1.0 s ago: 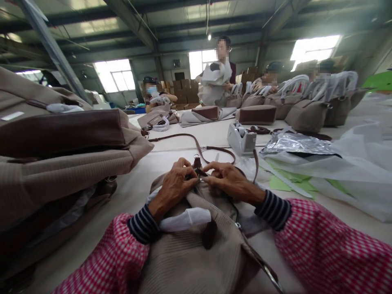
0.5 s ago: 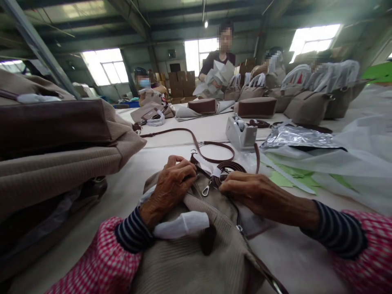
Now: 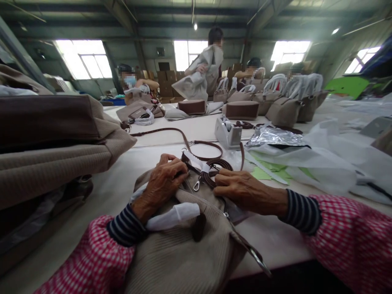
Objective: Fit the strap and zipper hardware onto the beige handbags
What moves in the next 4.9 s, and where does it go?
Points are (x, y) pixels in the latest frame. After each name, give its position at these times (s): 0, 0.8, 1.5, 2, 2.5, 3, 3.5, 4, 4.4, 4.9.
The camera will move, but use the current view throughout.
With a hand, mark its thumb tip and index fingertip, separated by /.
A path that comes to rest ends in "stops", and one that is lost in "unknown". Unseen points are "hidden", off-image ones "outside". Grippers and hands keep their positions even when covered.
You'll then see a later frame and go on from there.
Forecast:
beige handbag with wrapped handles: (181, 241) (182, 237) (184, 236) (185, 234) (185, 235) (182, 234) (178, 235) (188, 238) (184, 243) (183, 233)
coiled brown strap with metal clasps: (216, 171) (195, 168) (195, 172) (195, 172) (197, 173) (207, 171) (211, 178) (217, 173) (205, 175) (197, 178)
left hand: (186, 174)/(186, 176) (187, 170)/(189, 171) (188, 171)/(191, 171) (188, 172)/(191, 173) (188, 171)/(190, 174) (186, 170)/(187, 175) (189, 171)/(191, 172) (184, 204)/(203, 202) (192, 208)/(188, 212) (178, 190)/(175, 200)
right hand: (222, 192)/(222, 199) (189, 169)/(190, 170) (188, 166)/(192, 172) (188, 166)/(191, 172) (187, 167)/(191, 173) (185, 170)/(191, 177) (199, 164)/(200, 167) (231, 188)/(223, 194) (214, 192)/(216, 189) (196, 206)/(197, 201)

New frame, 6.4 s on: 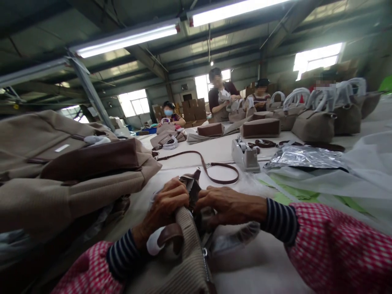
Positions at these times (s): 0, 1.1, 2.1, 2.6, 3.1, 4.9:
beige handbag with wrapped handles: (178, 249) (185, 239) (177, 238) (194, 217) (111, 114) hidden
beige handbag with wrapped handles: (95, 159) (95, 159) (95, 159) (95, 159) (95, 159) (237, 171)
beige handbag with wrapped handles: (83, 194) (83, 194) (83, 194) (83, 194) (83, 194) (89, 241)
left hand: (194, 206)/(185, 213) (203, 196)/(203, 196) (170, 197)/(171, 190) (172, 257)/(166, 218) (47, 112)/(60, 113) (174, 222)/(177, 214)
right hand: (206, 229)/(198, 221) (189, 228)/(194, 225) (223, 209)/(219, 207) (220, 223)/(221, 216) (161, 125)/(164, 125) (253, 131)/(249, 121)

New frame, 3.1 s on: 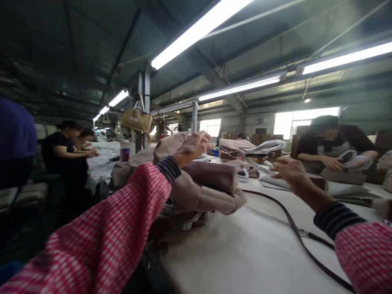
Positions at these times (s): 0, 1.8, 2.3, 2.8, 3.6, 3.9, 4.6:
beige handbag with wrapped handles: (208, 175) outside (373, 283) (301, 260) outside outside outside
beige handbag with wrapped handles: (202, 198) (219, 239) (222, 234) (227, 228) (237, 218) (259, 227) (259, 227)
left hand: (214, 140)/(213, 140) (286, 287)/(287, 279) (235, 270)/(244, 259) unknown
right hand: (266, 163)/(266, 163) outside unknown

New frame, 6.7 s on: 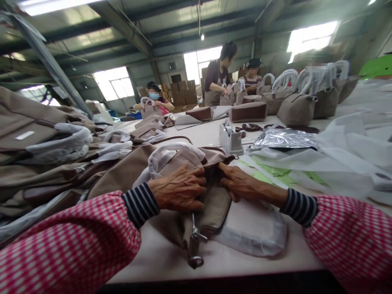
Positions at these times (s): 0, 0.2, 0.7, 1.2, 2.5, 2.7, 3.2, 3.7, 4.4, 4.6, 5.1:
beige handbag with wrapped handles: (187, 200) (188, 202) (187, 212) (168, 205) (166, 205) (167, 204) (171, 201) (169, 197) stops
left hand: (207, 206)/(196, 200) (215, 207)/(197, 202) (216, 199)/(202, 203) unknown
right hand: (224, 181)/(221, 180) (225, 180)/(223, 179) (214, 177)/(213, 178) (202, 177)/(194, 177) (193, 171)/(195, 175) (191, 169)/(193, 173) (186, 168)/(189, 170) (185, 164)/(186, 164) (189, 168)/(188, 164) (190, 168)/(188, 168) (186, 184)/(190, 184)

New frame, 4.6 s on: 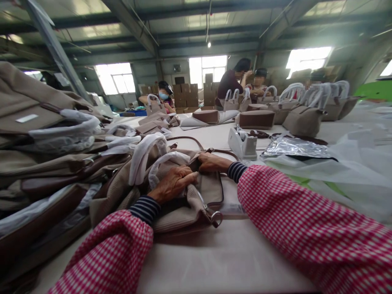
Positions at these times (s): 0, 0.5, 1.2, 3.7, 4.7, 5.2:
beige handbag with wrapped handles: (183, 198) (183, 200) (201, 229) (198, 216) (196, 230) (196, 235)
left hand: (197, 173)/(195, 186) (194, 171)/(193, 184) (224, 190)/(207, 200) (207, 201)/(209, 209) (210, 199)/(213, 209) (212, 200)/(209, 211)
right hand: (202, 169)/(199, 169) (200, 186)/(205, 186) (232, 204)/(239, 206) (284, 183)/(286, 190) (211, 187)/(213, 190) (211, 193)/(208, 192)

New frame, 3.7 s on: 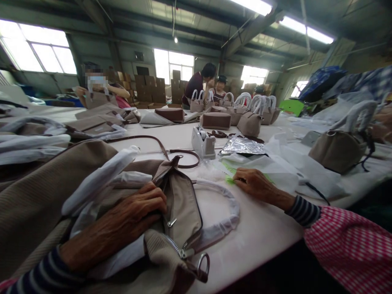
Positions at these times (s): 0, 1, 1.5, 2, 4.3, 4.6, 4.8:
beige handbag with wrapped handles: (147, 233) (144, 250) (144, 256) (142, 251) hidden (149, 218) (148, 223)
left hand: (160, 211)/(163, 219) (163, 209)/(168, 219) (165, 209)/(162, 222) (175, 204)/(171, 217) unknown
right hand: (235, 179)/(236, 185) (168, 193)/(169, 196) (168, 200)/(164, 199) (165, 192)/(161, 189) (250, 165)/(243, 164) (244, 202)/(235, 204) (243, 201)/(234, 204)

